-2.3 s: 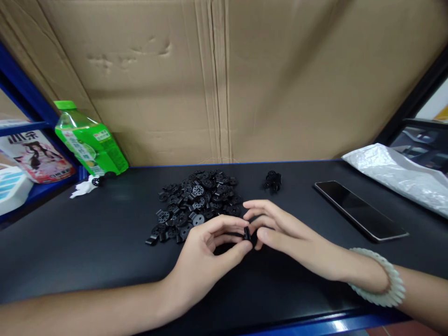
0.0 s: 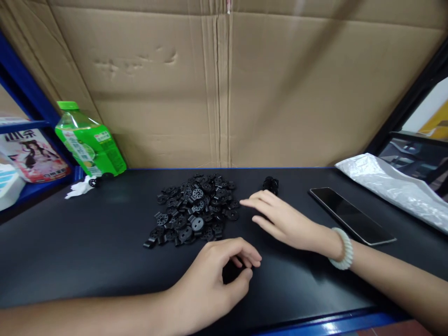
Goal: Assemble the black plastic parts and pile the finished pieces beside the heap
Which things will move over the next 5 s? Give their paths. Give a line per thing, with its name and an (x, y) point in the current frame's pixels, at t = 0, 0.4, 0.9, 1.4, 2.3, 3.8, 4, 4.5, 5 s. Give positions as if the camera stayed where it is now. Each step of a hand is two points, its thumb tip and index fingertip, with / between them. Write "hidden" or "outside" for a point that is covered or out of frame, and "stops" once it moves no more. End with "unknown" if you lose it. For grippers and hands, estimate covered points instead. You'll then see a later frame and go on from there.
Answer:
black plastic clip: hidden (242, 221) (255, 225) (249, 236) (255, 252) (272, 187) (257, 195) stops
left hand: (245, 271)/(263, 267) (245, 274)/(264, 271) (246, 265)/(262, 262) (250, 247)/(243, 234) (254, 260)/(265, 246) (236, 250)/(246, 241) (238, 257)/(252, 249) (245, 271)/(260, 261) (243, 265)/(258, 259)
right hand: (257, 215)/(242, 202) (263, 222)/(243, 220) (259, 230)/(249, 225) (249, 244)/(257, 238) (258, 267)/(237, 242) (277, 196)/(266, 183) (279, 188)/(267, 174) (260, 219)/(236, 207) (261, 226)/(249, 215)

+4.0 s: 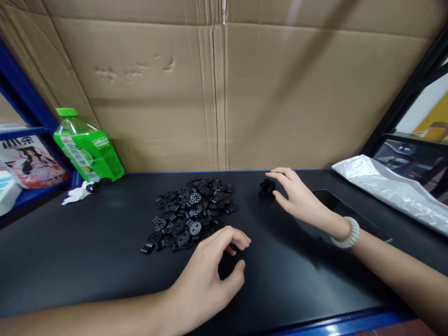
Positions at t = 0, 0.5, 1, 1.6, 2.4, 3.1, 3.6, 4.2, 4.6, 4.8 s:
black plastic clip: hidden hidden (248, 225) (248, 236) (252, 253) (256, 261) (251, 265) (263, 209) hidden hidden
left hand: (236, 262)/(249, 253) (243, 275)/(257, 265) (240, 270)/(255, 263) (245, 246)/(242, 235) (248, 260)/(261, 247) (248, 270)/(250, 269) (239, 264)/(224, 274) (231, 244)/(225, 251) (238, 267)/(250, 264) (242, 275)/(256, 272)
right hand: (277, 191)/(264, 177) (258, 222)/(234, 210) (259, 229)/(246, 219) (251, 246)/(242, 234) (253, 266)/(232, 241) (261, 280)/(238, 262) (259, 285)/(227, 261) (264, 222)/(254, 206) (269, 209)/(248, 198) (264, 209)/(251, 196)

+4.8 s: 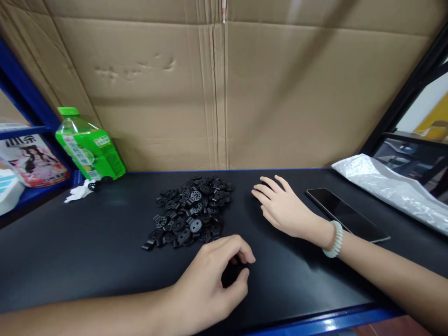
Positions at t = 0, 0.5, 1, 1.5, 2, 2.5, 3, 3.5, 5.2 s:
black plastic clip: hidden hidden (247, 209) (242, 242) (248, 248) (253, 256) (251, 258) (247, 241) hidden
left hand: (241, 271)/(254, 268) (249, 291)/(263, 293) (246, 281)/(260, 284) (247, 252)/(247, 238) (247, 254)/(255, 242) (250, 265)/(264, 252) (249, 265)/(260, 255) (231, 242)/(237, 228) unknown
right hand: (263, 207)/(250, 195) (247, 238)/(222, 228) (249, 212)/(247, 207) (244, 246)/(247, 231) (255, 260)/(233, 237) (258, 273)/(224, 243) (260, 273)/(225, 250) (257, 257)/(231, 227) (250, 223)/(242, 218)

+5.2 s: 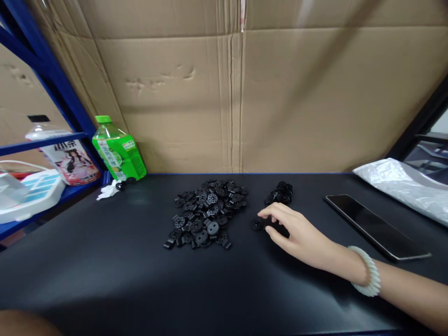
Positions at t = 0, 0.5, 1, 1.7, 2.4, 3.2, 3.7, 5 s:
black plastic clip: (259, 224) (259, 225) (265, 225) (267, 246) (279, 258) (275, 233) hidden hidden
right hand: (269, 227)/(260, 221) (265, 230)/(260, 224) (267, 235)/(275, 232) (275, 258)/(257, 233) (289, 278)/(250, 239) (283, 248)/(270, 229) (288, 201)/(276, 185) (274, 261)/(256, 247)

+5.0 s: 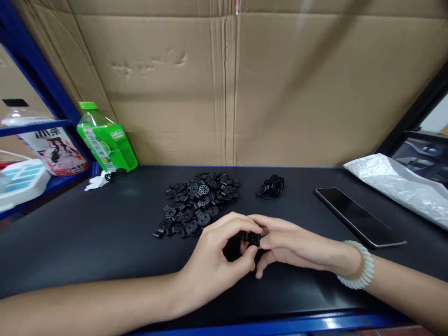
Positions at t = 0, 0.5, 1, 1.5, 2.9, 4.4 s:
black plastic clip: (253, 239) (257, 245) (257, 247) (262, 221) hidden hidden
black plastic clip: hidden hidden hidden hidden (256, 220) (261, 246)
left hand: (250, 246)/(265, 236) (262, 253)/(269, 243) (261, 257)/(268, 248) (248, 234)/(247, 214) (247, 240)/(255, 235) (259, 257)/(265, 254)
right hand: (258, 248)/(241, 235) (259, 257)/(238, 238) (260, 262)/(240, 240) (272, 234)/(254, 215) (253, 222)/(253, 220) (265, 262)/(232, 228)

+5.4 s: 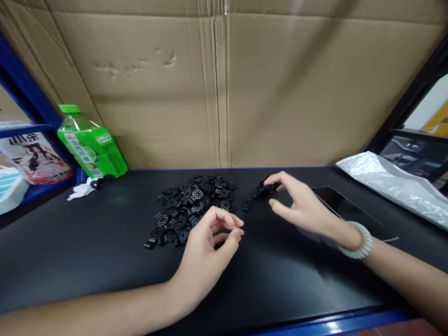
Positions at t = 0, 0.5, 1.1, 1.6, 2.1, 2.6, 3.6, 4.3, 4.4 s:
black plastic clip: (246, 205) (246, 206) (247, 225) (245, 229) (251, 243) (252, 247) (252, 252) (248, 240) (251, 238)
left hand: (240, 229)/(232, 230) (241, 238)/(243, 237) (241, 235)/(241, 235) (248, 236)/(241, 227) (254, 249)/(262, 238) (254, 253)/(268, 243) (252, 259)/(261, 255) (234, 229)/(246, 220) (233, 229)/(247, 231)
right hand: (274, 200)/(267, 188) (260, 218)/(244, 203) (256, 229)/(254, 229) (250, 247)/(256, 246) (255, 254)/(235, 233) (258, 262)/(230, 232) (264, 271)/(226, 235) (256, 261)/(231, 223) (255, 252)/(235, 219)

